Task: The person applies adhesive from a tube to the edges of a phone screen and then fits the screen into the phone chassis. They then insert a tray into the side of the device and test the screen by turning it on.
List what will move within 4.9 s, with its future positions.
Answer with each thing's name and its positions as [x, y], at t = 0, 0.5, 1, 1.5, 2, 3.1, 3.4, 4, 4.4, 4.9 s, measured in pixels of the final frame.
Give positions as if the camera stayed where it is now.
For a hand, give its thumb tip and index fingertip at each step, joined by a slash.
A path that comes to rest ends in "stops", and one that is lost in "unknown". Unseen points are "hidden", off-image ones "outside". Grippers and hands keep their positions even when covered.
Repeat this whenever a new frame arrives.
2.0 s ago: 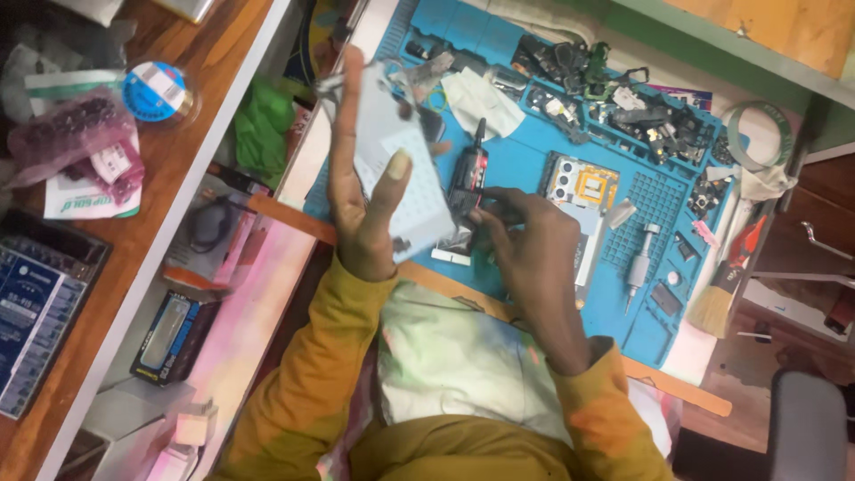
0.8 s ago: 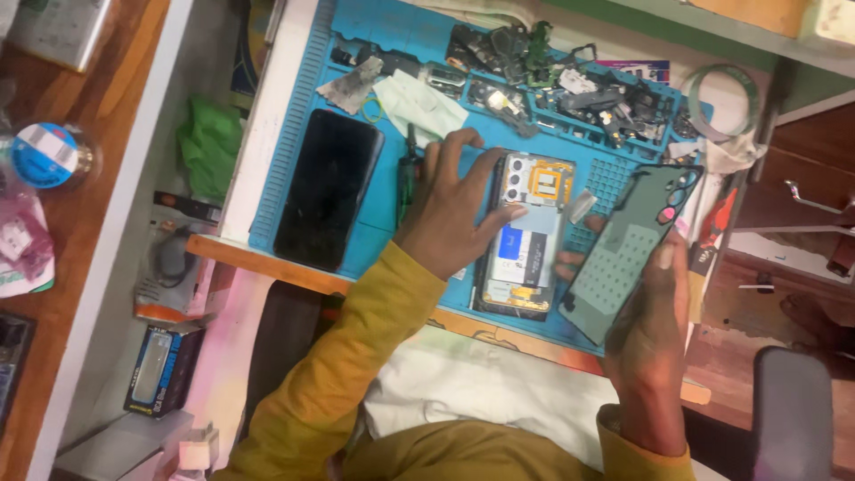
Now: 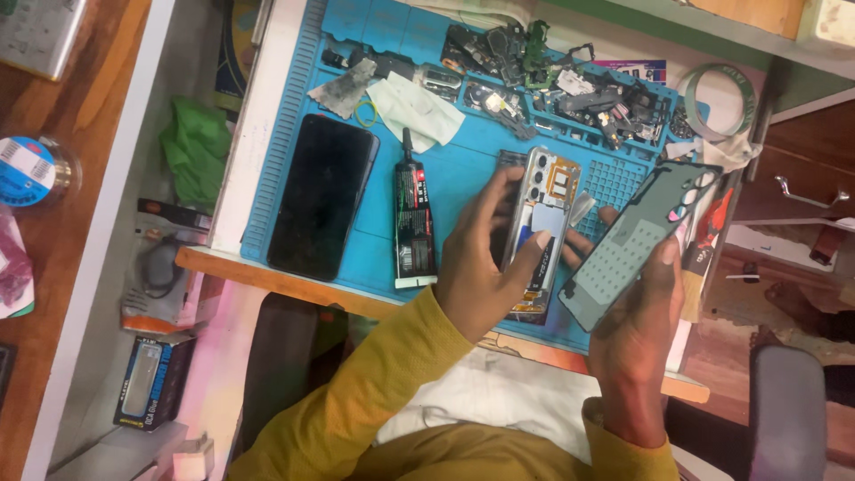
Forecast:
iridescent phone back cover: [639, 244] [636, 230] [521, 230] [517, 231] [519, 231] [515, 235] [512, 247] [528, 255] [522, 248] [520, 253]
silver-framed smartphone: [540, 227] [523, 239] [507, 239] [505, 239] [508, 238] [507, 237] [505, 250] [526, 258] stops
left hand: [544, 239]/[510, 169] [527, 257]/[520, 161] [419, 189]/[495, 131] [428, 191]/[499, 132] [440, 194]/[502, 132] [449, 197]/[517, 137] [435, 199]/[519, 139] [477, 213]/[541, 181] [470, 202]/[519, 193] [471, 206]/[516, 200]
right hand: [675, 249]/[635, 207] [640, 262]/[654, 191] [493, 273]/[562, 199] [488, 270]/[553, 202] [488, 275]/[555, 202] [480, 276]/[550, 204] [558, 213]/[587, 172] [592, 187]/[613, 162] [565, 203]/[581, 182] [551, 216]/[555, 181]

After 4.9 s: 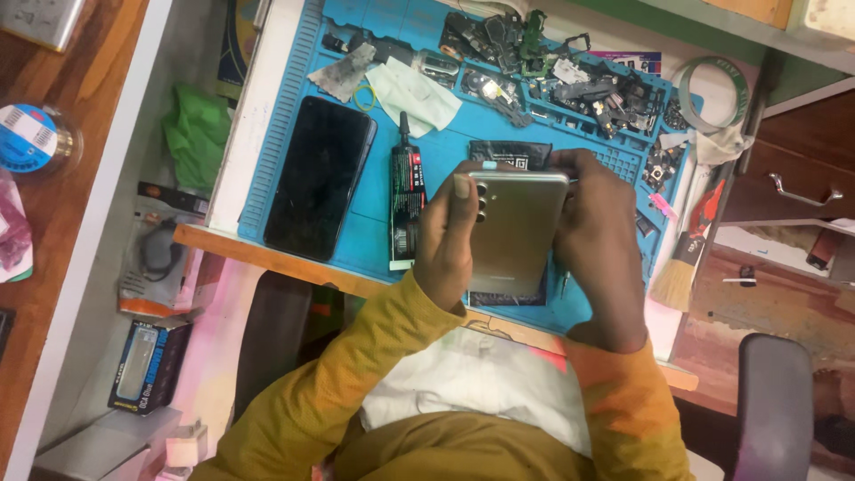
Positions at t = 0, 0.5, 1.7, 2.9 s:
iridescent phone back cover: [514, 234] [534, 245] [542, 237] [560, 231]
silver-framed smartphone: [514, 234] [534, 245] [542, 237] [560, 231]
black Zirox OLED pouch: [509, 223] [537, 195] [547, 225] [569, 221]
left hand: [464, 181]/[510, 179] [496, 213]/[505, 190] [520, 212]/[526, 185] [479, 144]/[467, 117]
right hand: [547, 199]/[552, 165] [604, 213]/[593, 180] [597, 187]/[583, 177] [611, 189]/[606, 164]

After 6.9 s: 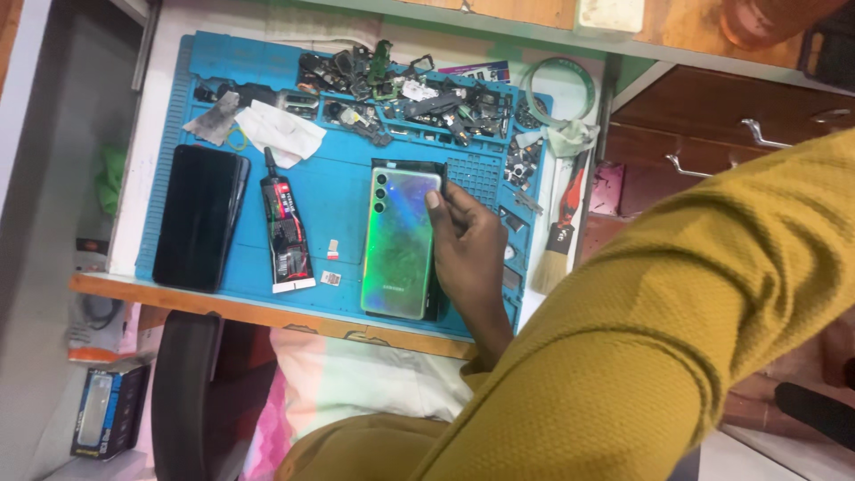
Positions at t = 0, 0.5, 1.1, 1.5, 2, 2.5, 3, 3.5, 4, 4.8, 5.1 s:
iridescent phone back cover: [401, 243] [399, 242] [397, 196] [387, 231] [386, 232] [381, 229] [378, 210] [372, 206] [378, 204] [370, 201] [358, 186]
silver-framed smartphone: [401, 243] [399, 242] [397, 196] [387, 231] [386, 232] [381, 229] [378, 210] [372, 206] [377, 204] [368, 202] [358, 186]
black Zirox OLED pouch: [410, 238] [407, 236] [402, 182] [393, 222] [389, 222] [381, 221] [374, 203] [369, 201] [372, 201] [360, 200] [355, 182]
right hand: [428, 197]/[429, 180] [428, 194]/[427, 178] [425, 202]/[431, 183] [417, 187]/[419, 169] [406, 186]/[407, 181] [398, 209]/[398, 179] [401, 227]/[401, 196] [405, 224]/[411, 190] [406, 235]/[406, 189] [397, 229]/[393, 194] [398, 246]/[399, 194]

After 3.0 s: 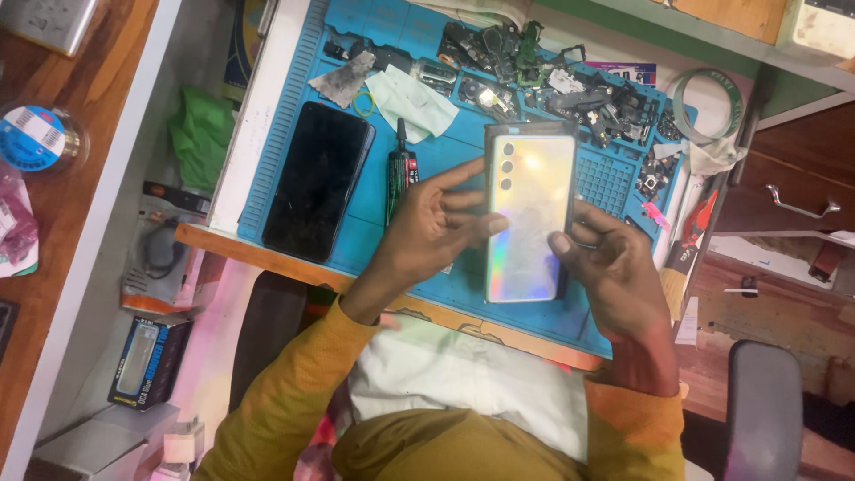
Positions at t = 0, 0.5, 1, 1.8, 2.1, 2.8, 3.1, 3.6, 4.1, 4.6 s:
iridescent phone back cover: [530, 218] [531, 214] [539, 214] [533, 209] [531, 192] [525, 188] [526, 183] [538, 187] [510, 206] [530, 233]
silver-framed smartphone: [530, 218] [531, 214] [538, 214] [530, 209] [531, 192] [525, 188] [526, 183] [538, 187] [510, 206] [530, 233]
black Zirox OLED pouch: [528, 210] [528, 208] [532, 209] [519, 206] [527, 187] [520, 183] [522, 179] [533, 181] [505, 200] [527, 225]
left hand: [501, 228]/[490, 158] [507, 243]/[496, 146] [513, 269]/[501, 150] [519, 281]/[497, 150] [508, 272]/[478, 138] [510, 268]/[486, 149] [504, 259]/[479, 140] [513, 257]/[487, 144] [502, 231]/[496, 148] [515, 259]/[517, 171]
right hand: [553, 242]/[551, 205] [557, 239]/[557, 199] [559, 252]/[555, 198] [546, 242]/[537, 200] [556, 264]/[553, 204] [519, 278]/[546, 195] [547, 263]/[552, 196] [530, 262]/[557, 197] [546, 241]/[540, 227] [570, 206]/[553, 201]

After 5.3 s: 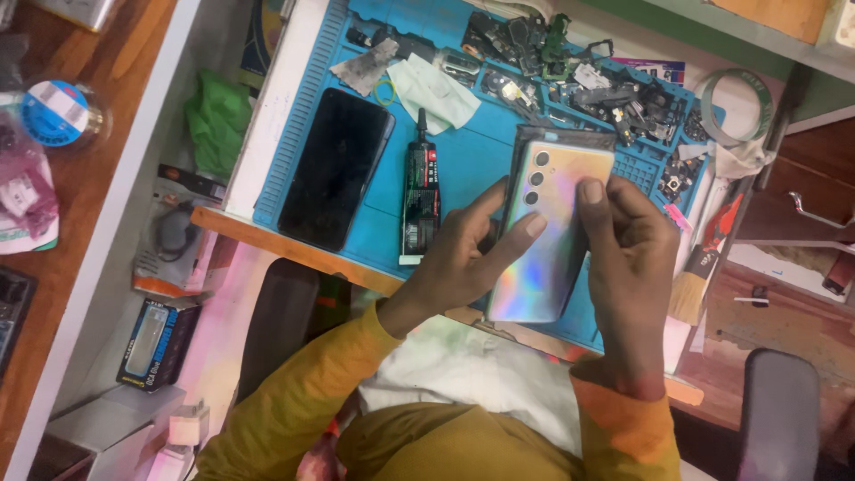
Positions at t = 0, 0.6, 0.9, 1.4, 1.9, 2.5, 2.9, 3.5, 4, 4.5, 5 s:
silver-framed smartphone: [549, 231] [569, 236] [670, 232] [609, 276] [578, 292] [586, 277] [632, 285] [738, 270] [734, 275] [707, 267] [670, 251]
black Zirox OLED pouch: [548, 220] [519, 228] [498, 182] [531, 197] [531, 197] [531, 197] [531, 197] [531, 197] [531, 197] [556, 215] [562, 215]
clear printed screen film: hidden hidden [669, 232] [598, 274] [573, 288] [582, 286] [601, 321] [564, 373] hidden hidden hidden
left hand: [539, 227]/[545, 180] [511, 192]/[511, 167] [472, 155]/[477, 142] [524, 169]/[514, 127] [616, 214]/[606, 186] [591, 281]/[598, 260] [596, 413]/[616, 411] [532, 376]/[544, 399] [598, 157]/[618, 143] [566, 161]/[578, 129] [543, 200]/[539, 163]
right hand: [586, 185]/[572, 183] [583, 225]/[577, 177] [736, 237]/[673, 174] [665, 261]/[593, 204] [635, 276]/[553, 256] [641, 266]/[591, 229] [697, 260]/[620, 200] [795, 282]/[746, 206] [785, 282]/[737, 210] [764, 269]/[712, 202] [739, 247]/[684, 188]

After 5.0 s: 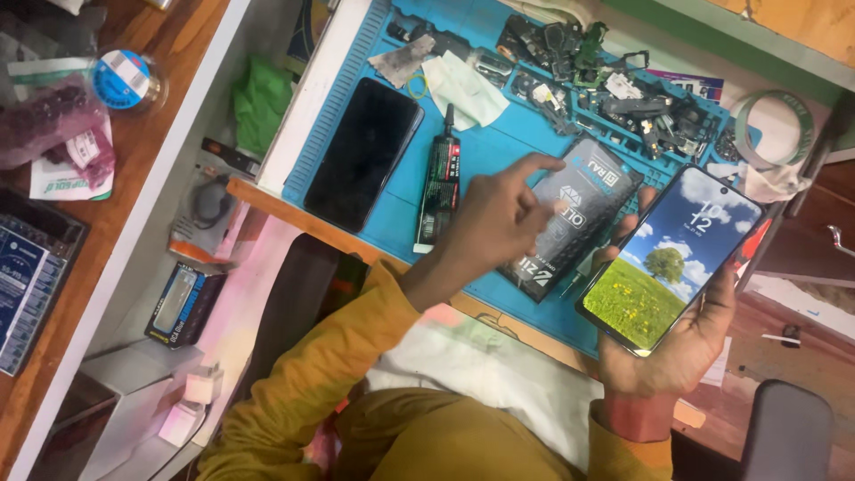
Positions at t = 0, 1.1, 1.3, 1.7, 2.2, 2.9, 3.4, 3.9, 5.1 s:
silver-framed smartphone: [671, 261] [328, 122] [326, 128] [382, 150] stops
black Zirox OLED pouch: [570, 218] [479, 192] stops
small white SIM card: hidden hidden [471, 215] [463, 190] [450, 182] [471, 203] [479, 209] [490, 213] [499, 213]
small SIM tray with red and white card: hidden [439, 225] [439, 225] [443, 232] [448, 241] [499, 217] [486, 208] [483, 218] [495, 218]
left hand: [555, 206]/[554, 171] [337, 118]/[333, 48] [389, 146]/[387, 98] [434, 191]/[442, 194] [419, 177]/[425, 188] [440, 200]/[445, 206] [448, 205]/[450, 212] [453, 210]/[459, 211] [458, 221]/[470, 199]
right hand: [739, 266]/[692, 206] [450, 253]/[444, 239] [464, 223]/[464, 210] [458, 199]/[455, 183] [460, 234]/[451, 219] [510, 226]/[513, 211] [502, 222]/[505, 198] [505, 214]/[504, 202] [514, 214]/[508, 220]

